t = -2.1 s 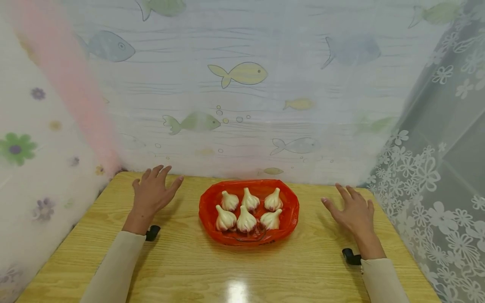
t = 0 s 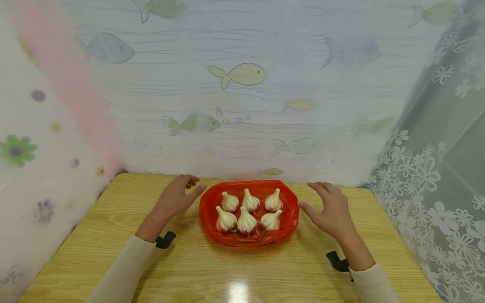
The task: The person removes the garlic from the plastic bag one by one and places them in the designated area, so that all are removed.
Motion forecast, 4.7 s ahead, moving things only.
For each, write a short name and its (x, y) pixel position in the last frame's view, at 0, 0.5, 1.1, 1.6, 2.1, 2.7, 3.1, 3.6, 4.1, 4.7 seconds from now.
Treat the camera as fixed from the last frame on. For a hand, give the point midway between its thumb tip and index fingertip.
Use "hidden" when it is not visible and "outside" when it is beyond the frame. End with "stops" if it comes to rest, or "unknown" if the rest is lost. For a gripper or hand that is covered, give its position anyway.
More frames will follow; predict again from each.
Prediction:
white garlic bulb: (271, 221) (271, 221) (271, 221) (271, 221) (269, 222) (267, 222) (269, 217) (272, 209) (278, 202) (288, 192)
left hand: (199, 184) (204, 186) (208, 189) stops
right hand: (302, 194) (287, 200) (272, 205) (267, 211) (271, 215) (270, 215) (270, 211) (272, 202) (280, 194) (293, 184)

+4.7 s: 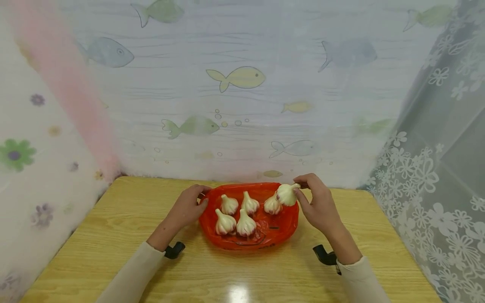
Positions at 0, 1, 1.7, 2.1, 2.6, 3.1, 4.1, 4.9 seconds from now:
white garlic bulb: (287, 194) (308, 190) (311, 196) (311, 200) (310, 204) (310, 204) (313, 211) (313, 211)
right hand: (292, 186) (313, 179) (314, 185) (314, 189) (313, 192) (313, 192) (305, 188) (278, 196)

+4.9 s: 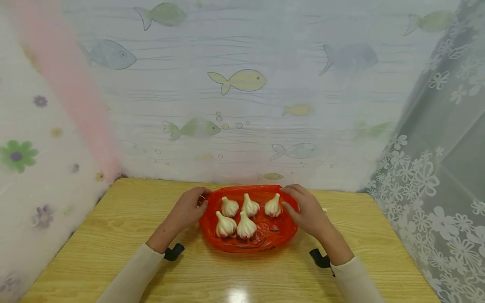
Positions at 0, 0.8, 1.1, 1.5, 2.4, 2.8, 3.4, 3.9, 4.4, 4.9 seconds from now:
white garlic bulb: (273, 207) (273, 207) (271, 210) (271, 212) (269, 217) (269, 217) (272, 214) (283, 206) (297, 199) (314, 194)
right hand: (279, 198) (269, 205) (267, 207) (267, 210) (264, 219) (264, 219) (267, 216) (277, 209) (292, 201) (309, 195)

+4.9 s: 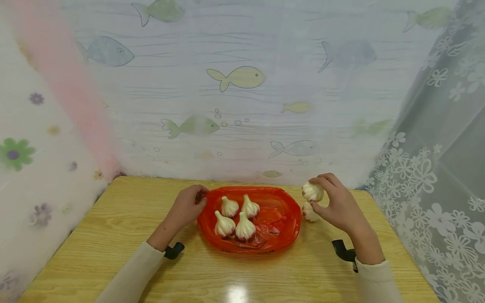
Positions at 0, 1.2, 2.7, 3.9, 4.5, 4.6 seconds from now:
white garlic bulb: (313, 191) (337, 197) (335, 210) stops
right hand: (308, 192) (331, 196) (328, 210) (327, 196) (307, 191) (302, 192)

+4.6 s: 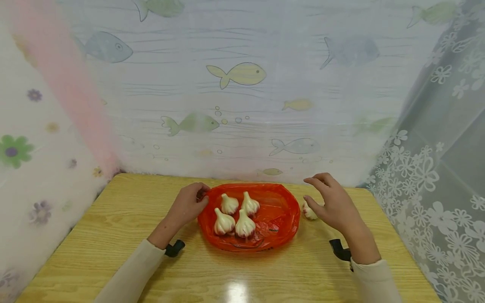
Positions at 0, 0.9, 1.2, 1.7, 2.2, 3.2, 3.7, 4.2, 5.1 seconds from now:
white garlic bulb: (245, 226) (245, 226) (245, 226) (245, 226) (246, 228) (249, 227) (256, 220) (262, 213) (281, 200)
right hand: (302, 190) (258, 210) (249, 218) (241, 226) (241, 231) (244, 230) (250, 223) (257, 218) (274, 206)

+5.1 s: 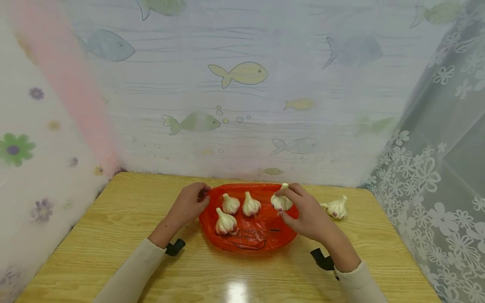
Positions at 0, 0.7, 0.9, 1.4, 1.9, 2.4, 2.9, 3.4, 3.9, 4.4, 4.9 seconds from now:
white garlic bulb: (282, 199) (300, 192) (305, 191) (317, 188) (329, 187) (338, 186) (348, 188) (355, 192) (359, 198) (362, 204) (360, 208)
right hand: (275, 206) (294, 196) (299, 195) (312, 191) (321, 189) (331, 188) (341, 189) (347, 192) (351, 197) (352, 204) (352, 207)

